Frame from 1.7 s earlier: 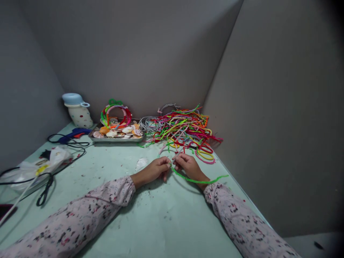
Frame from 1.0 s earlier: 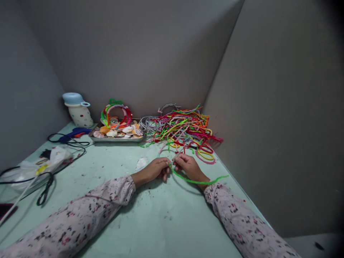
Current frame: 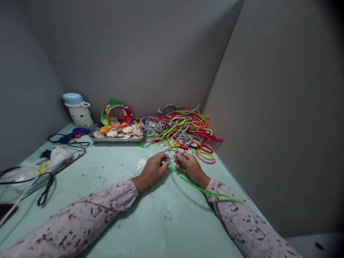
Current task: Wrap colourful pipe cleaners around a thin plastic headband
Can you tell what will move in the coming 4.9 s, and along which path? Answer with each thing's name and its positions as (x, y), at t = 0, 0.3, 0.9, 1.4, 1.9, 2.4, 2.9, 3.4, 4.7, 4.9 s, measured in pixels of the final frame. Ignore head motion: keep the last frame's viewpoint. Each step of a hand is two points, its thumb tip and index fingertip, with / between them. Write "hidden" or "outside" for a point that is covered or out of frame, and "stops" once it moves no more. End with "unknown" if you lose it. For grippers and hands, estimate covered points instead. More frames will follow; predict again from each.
green pipe cleaner: (203, 191) (202, 186) (212, 185) (206, 146) (212, 176) (200, 140) (180, 130) (194, 134) (177, 127) (183, 128)

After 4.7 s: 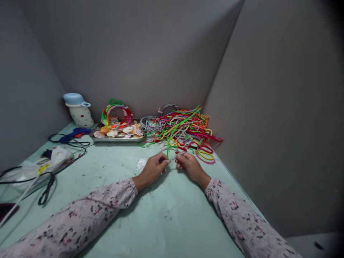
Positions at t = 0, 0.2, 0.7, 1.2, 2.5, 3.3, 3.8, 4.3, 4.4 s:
green pipe cleaner: (177, 127) (183, 128) (178, 127) (188, 133) (175, 126) (164, 127) (166, 126) (166, 127) (165, 129)

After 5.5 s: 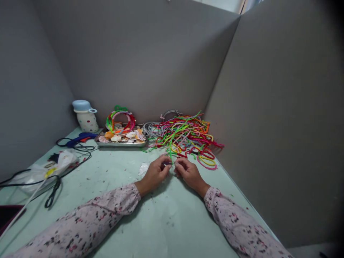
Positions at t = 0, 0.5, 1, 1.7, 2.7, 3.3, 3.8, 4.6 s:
green pipe cleaner: (171, 142) (173, 139) (172, 141) (172, 146) (172, 149) stops

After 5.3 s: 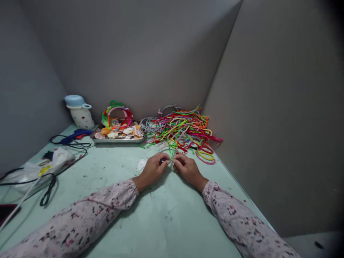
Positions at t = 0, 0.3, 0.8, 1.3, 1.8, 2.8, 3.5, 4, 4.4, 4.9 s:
right hand: (174, 161)/(173, 162) (174, 161)/(173, 162) (174, 161)/(173, 162) (174, 161)/(173, 162) (174, 161)/(173, 162) (174, 161)/(173, 162) (174, 161)/(172, 162) (174, 161)/(172, 162) (174, 161)/(172, 158) (175, 161)/(172, 151)

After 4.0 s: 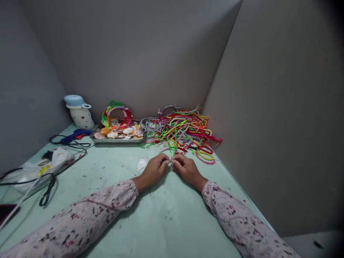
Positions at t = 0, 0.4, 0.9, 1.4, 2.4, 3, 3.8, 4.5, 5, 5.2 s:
green pipe cleaner: (175, 142) (174, 147) (170, 145) (169, 154) (167, 155) (172, 160) (176, 168) stops
left hand: (168, 162)/(170, 163) (168, 161)/(170, 163) (169, 162)/(171, 162) (167, 158)/(169, 158) (159, 151)/(160, 151) (167, 159)/(169, 159) (169, 164)/(171, 165) (170, 165)/(172, 168) stops
right hand: (173, 161)/(172, 162) (173, 161)/(172, 158) (175, 161)/(172, 151) (174, 162)/(173, 148) (178, 156)/(178, 152) (176, 158)/(175, 159) (179, 155)/(180, 161) stops

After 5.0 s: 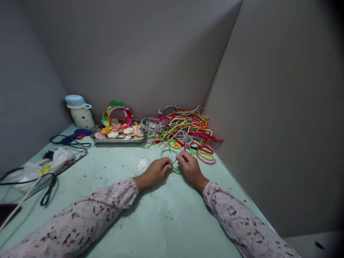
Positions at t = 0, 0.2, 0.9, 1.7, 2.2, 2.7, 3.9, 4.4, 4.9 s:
green pipe cleaner: (176, 171) (176, 171) (177, 173) (177, 174) (176, 170) (173, 161) (190, 185) stops
left hand: (170, 166)/(172, 168) (171, 166)/(173, 168) (171, 166)/(172, 169) (170, 166)/(172, 169) (170, 167)/(172, 166) (166, 157)/(167, 156) (165, 157)/(168, 154) (166, 159)/(168, 155) (166, 160)/(167, 156)
right hand: (178, 156)/(179, 162) (178, 156)/(179, 162) (178, 157)/(179, 162) (178, 157)/(179, 162) (178, 156)/(179, 161) (178, 160)/(177, 162) (174, 161)/(172, 154) (177, 158)/(173, 155) (176, 158)/(173, 156)

